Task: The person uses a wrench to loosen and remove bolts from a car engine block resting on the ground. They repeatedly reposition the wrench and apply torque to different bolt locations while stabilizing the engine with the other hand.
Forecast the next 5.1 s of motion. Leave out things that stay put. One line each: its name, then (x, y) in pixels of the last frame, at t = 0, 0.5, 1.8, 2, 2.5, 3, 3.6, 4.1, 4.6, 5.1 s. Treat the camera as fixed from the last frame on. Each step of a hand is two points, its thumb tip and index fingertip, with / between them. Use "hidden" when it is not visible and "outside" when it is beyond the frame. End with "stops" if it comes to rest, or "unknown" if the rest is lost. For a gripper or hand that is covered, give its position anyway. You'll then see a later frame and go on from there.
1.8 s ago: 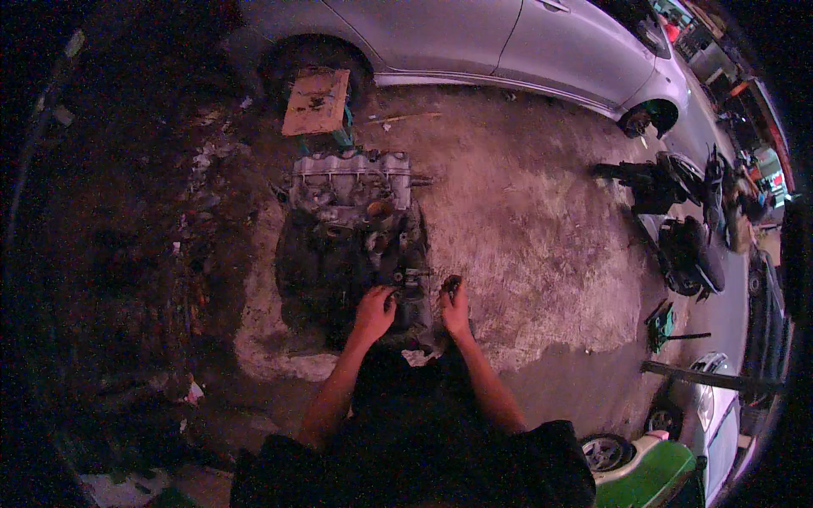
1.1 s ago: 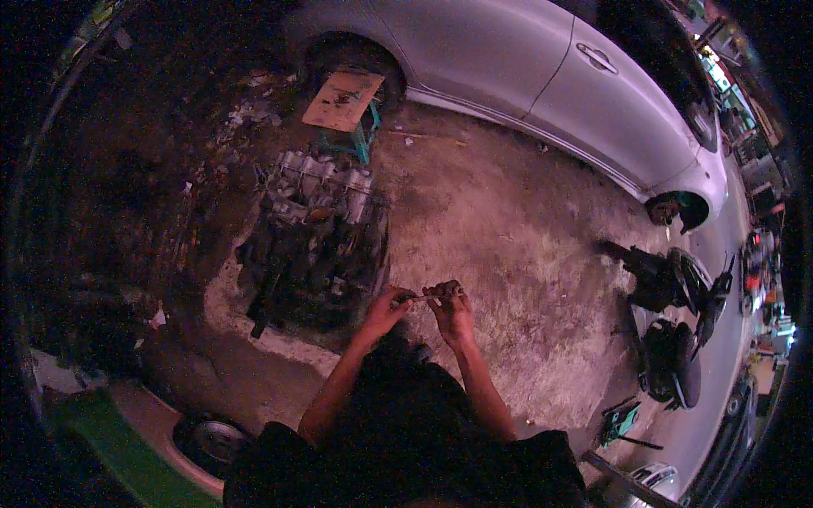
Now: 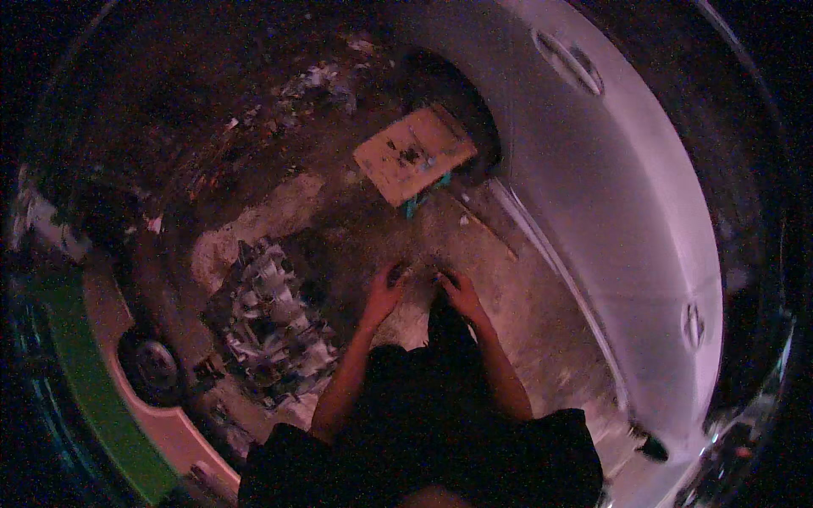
metal wrench: (418, 147) (418, 147) (418, 147) (424, 148) (440, 242) (415, 343) (374, 374) (325, 386) (329, 392) (334, 426)
long steel bolt: (440, 273) (449, 203) (421, 169) (424, 174) (441, 258) (419, 358) (373, 387) (319, 402) (313, 392) (317, 414)
left hand: (409, 274)/(401, 261) (415, 213)/(408, 212) (405, 176)/(395, 176) (413, 175)/(404, 171) (444, 263)/(431, 262) (425, 375)/(417, 374) (365, 414)/(361, 412) (319, 408)/(310, 402) (287, 398)/(283, 387) (280, 413)/(281, 401)
right hand: (439, 277)/(441, 273) (450, 204)/(451, 202) (423, 172)/(424, 175) (424, 175)/(426, 174) (440, 256)/(434, 252) (417, 356)/(415, 354) (371, 388)/(371, 381) (318, 403)/(320, 391) (313, 395)/(320, 388) (318, 421)/(324, 418)

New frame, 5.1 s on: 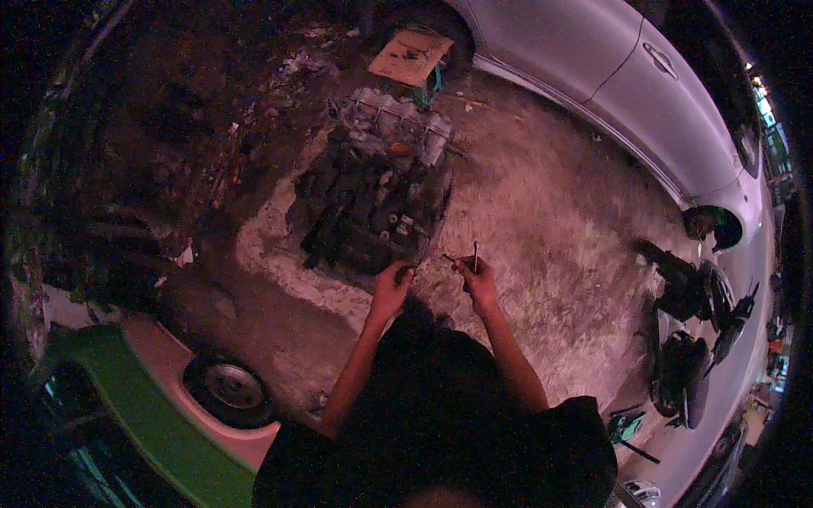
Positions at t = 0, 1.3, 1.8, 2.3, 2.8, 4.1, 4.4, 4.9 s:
metal wrench: (475, 259) (453, 253) (443, 244) (442, 240) (437, 230) (445, 241) (456, 234) (452, 232)
long steel bolt: (450, 259) (425, 240) (419, 242) stops
left hand: (413, 272)/(406, 264) (401, 240)/(401, 222) (406, 241)/(401, 222) stops
right hand: (456, 264)/(459, 263) (435, 248)/(440, 248) (427, 237)/(432, 236) (427, 238)/(434, 236) (419, 229)/(429, 226) (438, 244)/(441, 237) (443, 236)/(444, 239) (440, 235)/(444, 230)

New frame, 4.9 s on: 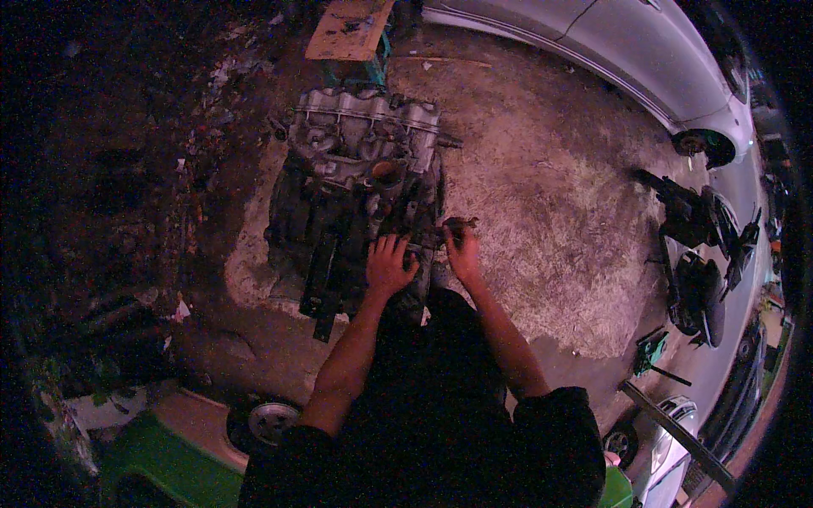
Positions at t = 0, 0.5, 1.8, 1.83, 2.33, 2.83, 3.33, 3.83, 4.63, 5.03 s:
metal wrench: (459, 225) (441, 240) (453, 212) (455, 212) (451, 220) (444, 238) (440, 203) (444, 216) (445, 215) (463, 225)
right hand: (446, 232)/(449, 225) (440, 250)/(440, 235) (442, 216)/(442, 214) (444, 218)/(445, 215) (439, 236)/(445, 226) (437, 244)/(438, 228) (432, 223)/(431, 215) (442, 218)/(436, 218) (441, 227)/(440, 229) (462, 238)/(464, 226)

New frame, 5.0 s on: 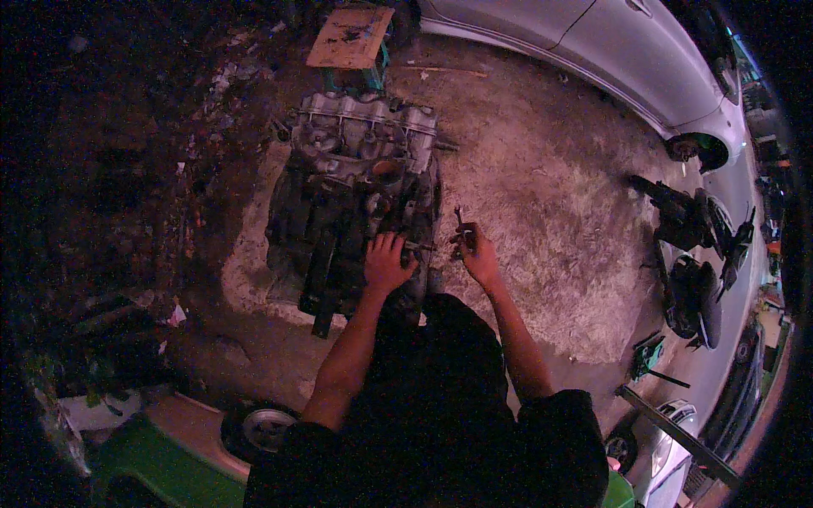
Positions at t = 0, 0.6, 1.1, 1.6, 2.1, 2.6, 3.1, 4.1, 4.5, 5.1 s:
metal wrench: (460, 226) (462, 222) (456, 222) (442, 237) (440, 235) (437, 230) (436, 226) (446, 234) (437, 242) (429, 234)
right hand: (459, 239)/(461, 227) (462, 222)/(461, 221) (453, 223)/(455, 219) (441, 250)/(442, 233) (434, 245)/(434, 225) (434, 246)/(430, 227) (432, 234)/(431, 217) (441, 236)/(442, 227) (432, 251)/(430, 233) (428, 243)/(425, 225)

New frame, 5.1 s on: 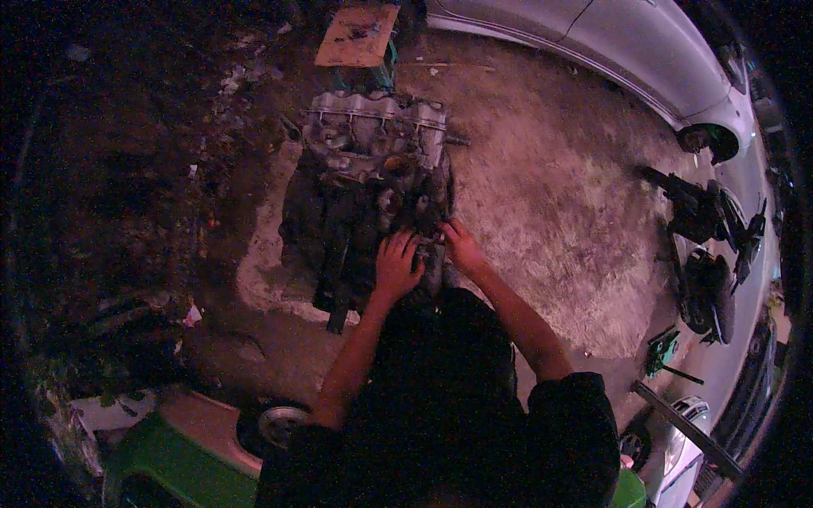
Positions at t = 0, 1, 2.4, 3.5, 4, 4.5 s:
metal wrench: (442, 230) (465, 223) (447, 248) (451, 226) (469, 216) (468, 230)
left hand: (421, 261)/(415, 234) (413, 260)/(408, 221) (400, 268)/(408, 227) stops
right hand: (441, 239)/(439, 220) (455, 227)/(458, 221) (438, 243)/(444, 234) (448, 226)/(450, 213) (457, 217)/(455, 215) (457, 228)/(459, 223)

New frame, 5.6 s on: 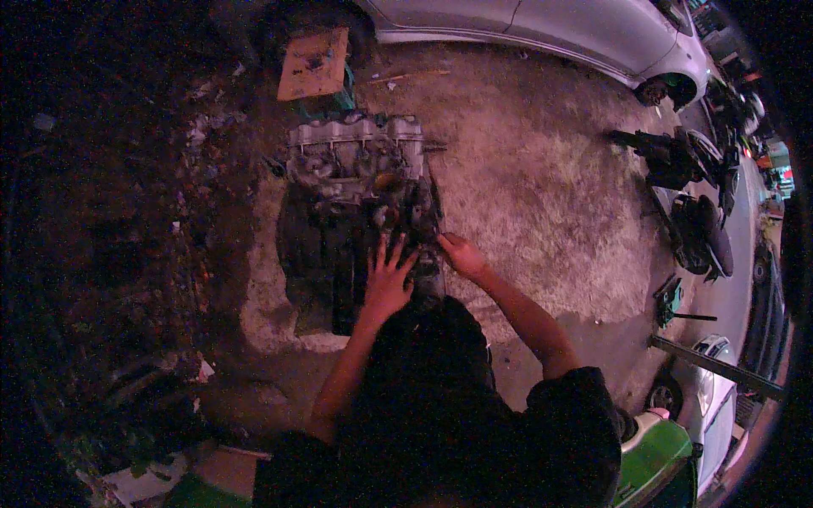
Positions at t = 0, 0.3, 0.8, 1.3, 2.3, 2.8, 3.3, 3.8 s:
metal wrench: (440, 236) (440, 219) (463, 208) (459, 241) (443, 246) (442, 225) (442, 219) (460, 225)
right hand: (441, 251)/(438, 235) (436, 213)/(438, 216) (456, 209)/(452, 212) (450, 241)/(451, 236) (436, 251)/(443, 233) (439, 230)/(441, 216) (440, 216)/(438, 222) (451, 230)/(455, 228)

